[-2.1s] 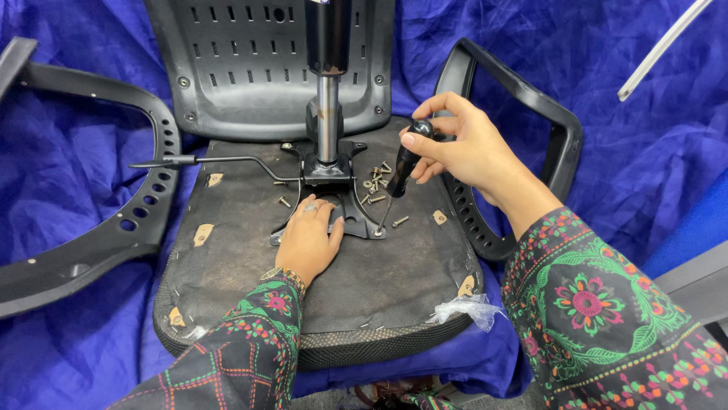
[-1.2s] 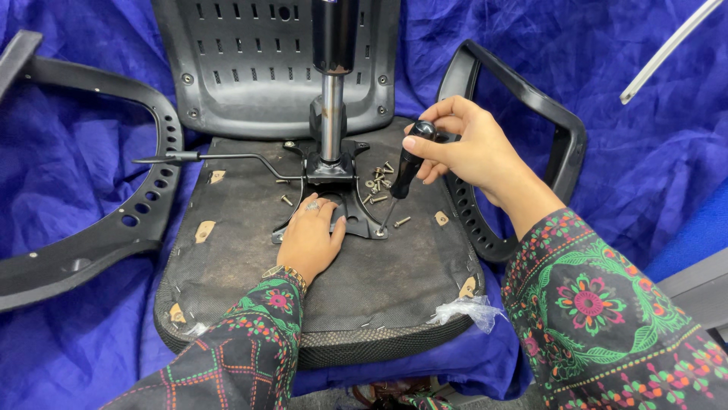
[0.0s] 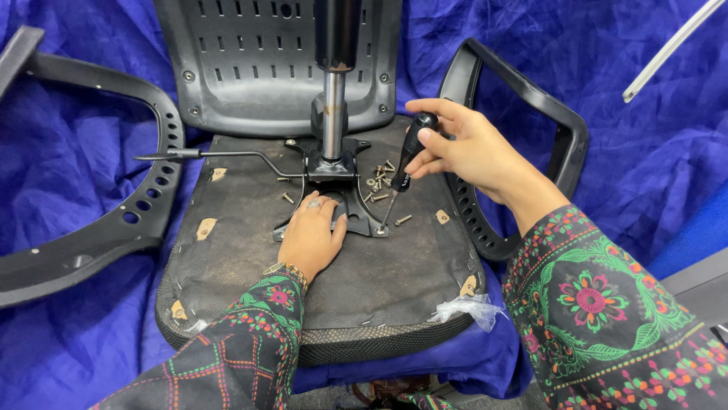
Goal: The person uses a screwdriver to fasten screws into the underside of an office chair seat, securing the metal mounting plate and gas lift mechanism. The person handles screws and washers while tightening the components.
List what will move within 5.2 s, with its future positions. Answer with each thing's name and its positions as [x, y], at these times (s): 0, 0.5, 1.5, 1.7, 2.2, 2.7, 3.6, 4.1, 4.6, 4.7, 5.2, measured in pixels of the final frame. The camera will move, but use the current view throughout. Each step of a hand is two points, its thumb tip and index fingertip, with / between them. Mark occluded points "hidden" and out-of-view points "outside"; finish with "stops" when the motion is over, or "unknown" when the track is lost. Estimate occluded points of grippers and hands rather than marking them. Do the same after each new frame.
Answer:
right hand: [418, 131]/[406, 107] [411, 134]/[398, 109] [403, 123]/[394, 112] [401, 121]/[393, 111] [398, 124]/[396, 111] [400, 127]/[396, 112] [406, 131]/[421, 114] [396, 128]/[385, 114] [404, 127]/[402, 111] [408, 128]/[403, 113] [408, 137]/[407, 115]

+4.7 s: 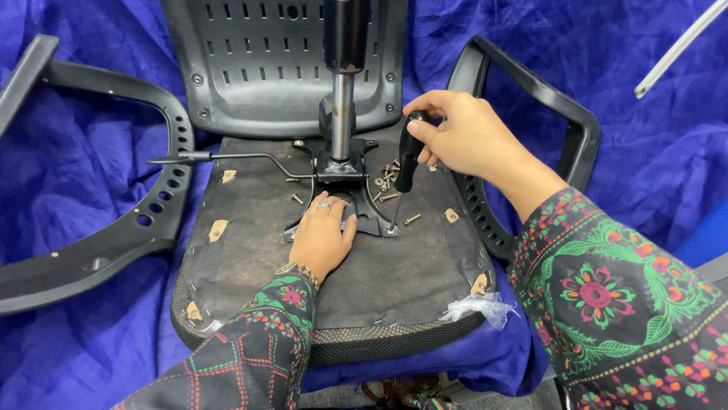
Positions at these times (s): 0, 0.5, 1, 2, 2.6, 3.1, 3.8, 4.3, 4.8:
left hand: [352, 217]/[343, 203] [355, 219]/[345, 203] [355, 218]/[344, 201] [356, 219]/[345, 201] [420, 210]/[395, 170] [433, 173]/[426, 172] [433, 171]/[421, 172] [430, 177]/[427, 184] [432, 177]/[427, 187]
right hand: [415, 129]/[410, 114] [416, 138]/[414, 116] [412, 135]/[407, 114] [397, 133]/[397, 106] [404, 130]/[411, 118] [398, 83]/[427, 113] [418, 74]/[422, 105] [396, 99]/[428, 122] [400, 77]/[423, 117]

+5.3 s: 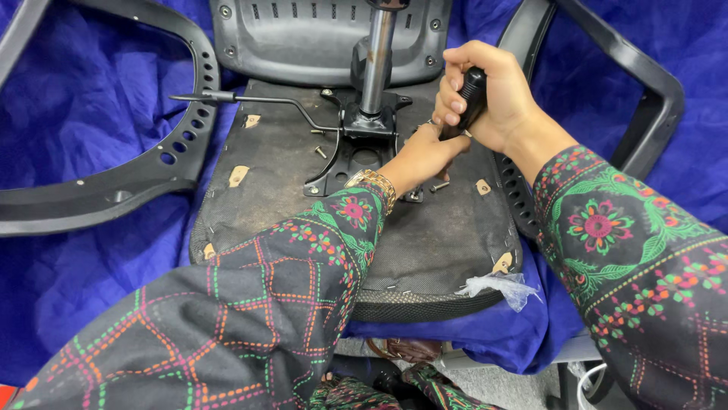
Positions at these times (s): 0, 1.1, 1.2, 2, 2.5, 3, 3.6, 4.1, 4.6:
black-handled screwdriver: [457, 122] [457, 127] [458, 131] [447, 141] [432, 143] [445, 137] [464, 145] [443, 199] [452, 205]
left hand: [467, 142]/[459, 147] [470, 149]/[457, 162] [470, 164]/[453, 162] [364, 170]/[363, 161] [362, 167]/[361, 158] [363, 171]/[362, 163] [364, 171]/[362, 163] [362, 176]/[361, 161] [360, 172]/[362, 157]
right hand: [454, 51]/[466, 83] [456, 46]/[472, 75] [463, 42]/[481, 76] [464, 38]/[464, 72] [418, 62]/[427, 93] [436, 59]/[448, 88] [510, 50]/[490, 89] [357, 227]/[383, 237] [389, 269]/[390, 220]

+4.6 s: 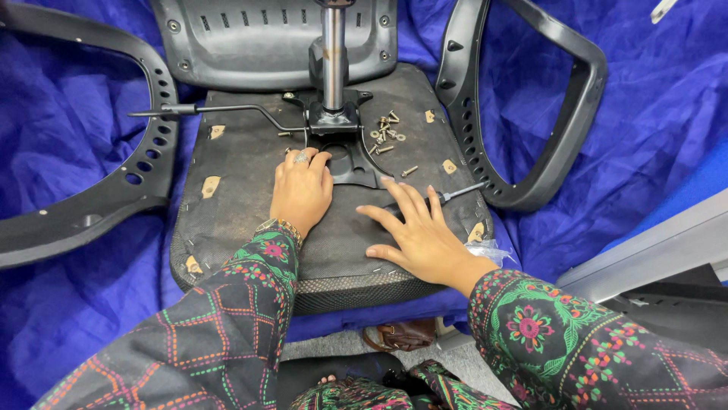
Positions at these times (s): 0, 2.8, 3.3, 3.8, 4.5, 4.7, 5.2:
black-handled screwdriver: [435, 200] [435, 200] [435, 200] [410, 185] [406, 195] [423, 183] [441, 177]

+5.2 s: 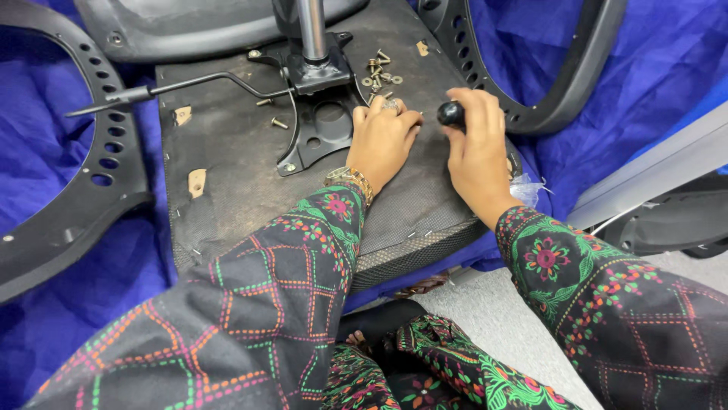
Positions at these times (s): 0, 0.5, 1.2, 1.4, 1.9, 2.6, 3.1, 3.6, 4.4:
black-handled screwdriver: [457, 116] [437, 135] [463, 85] [459, 85] [417, 111] [503, 48] [543, 48] [543, 49] [553, 58]
left hand: [418, 131]/[419, 122] [417, 138]/[417, 130] [492, 148]/[482, 141] [497, 151]/[490, 143] [493, 161]/[490, 147] [494, 168]/[493, 157] [498, 164]/[492, 157] [499, 166]/[493, 158] [513, 165]/[501, 154]
right hand: [451, 131]/[456, 97] [437, 143]/[434, 115] [475, 107]/[475, 68] [475, 102]/[474, 60] [445, 129]/[427, 85] outside outside outside outside

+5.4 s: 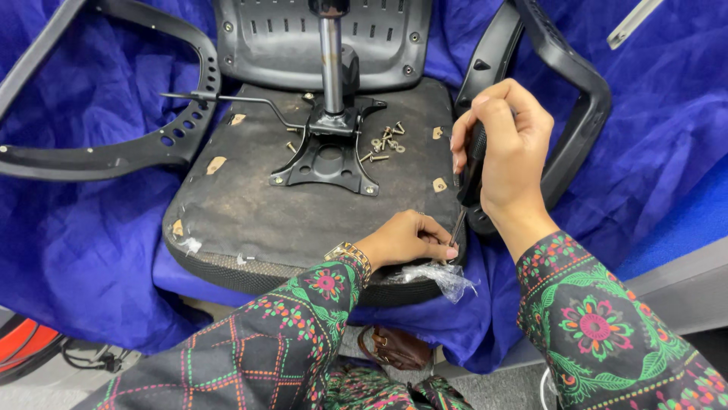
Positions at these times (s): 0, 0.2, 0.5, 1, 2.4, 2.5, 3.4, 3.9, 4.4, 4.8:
black-handled screwdriver: [473, 171] [469, 174] [461, 176] [467, 175] [478, 174] [471, 173] [477, 165] [484, 170] [493, 169] [496, 167]
right hand: [486, 95]/[474, 115] [476, 100]/[468, 119] [462, 104]/[456, 125] [487, 88]/[460, 125] [492, 92]/[489, 119] [486, 89]/[474, 120] [511, 101]/[477, 100] [508, 114]/[504, 101] [509, 137]/[510, 112] [503, 117]/[520, 94]

